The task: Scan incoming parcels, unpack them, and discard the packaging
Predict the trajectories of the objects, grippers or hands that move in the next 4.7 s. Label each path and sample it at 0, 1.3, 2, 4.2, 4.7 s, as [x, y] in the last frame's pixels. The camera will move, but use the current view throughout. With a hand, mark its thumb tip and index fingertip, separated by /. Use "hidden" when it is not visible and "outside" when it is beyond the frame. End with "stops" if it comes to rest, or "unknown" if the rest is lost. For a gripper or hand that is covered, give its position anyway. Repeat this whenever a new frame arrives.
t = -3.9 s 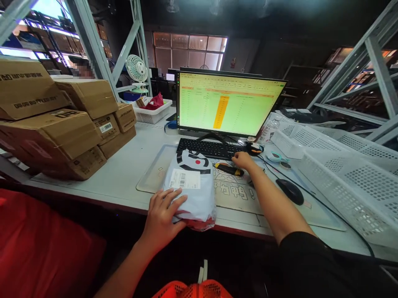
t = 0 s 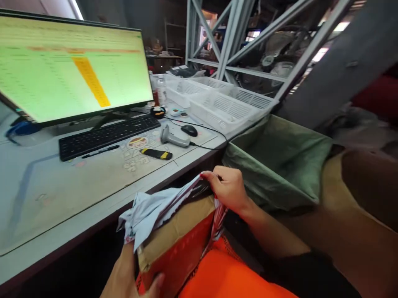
brown Sbeauty cardboard box: [177, 244] [112, 181] [71, 170] hidden outside
left hand: [156, 262]/[142, 222] [55, 191]/[81, 184] [57, 183]/[44, 170] unknown
right hand: [199, 174]/[211, 186] [187, 161]/[176, 142] [58, 146]/[97, 146] unknown

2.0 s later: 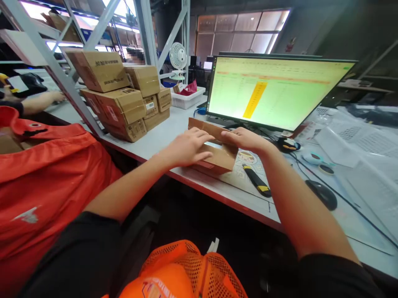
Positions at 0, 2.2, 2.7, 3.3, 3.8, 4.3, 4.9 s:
gray handheld barcode scanner: [287, 183] [287, 183] [287, 183] [281, 174] [282, 180] [280, 168] [288, 170]
pink and pale blue beauty product box: hidden hidden hidden [218, 165] [191, 153] [200, 158] [211, 164]

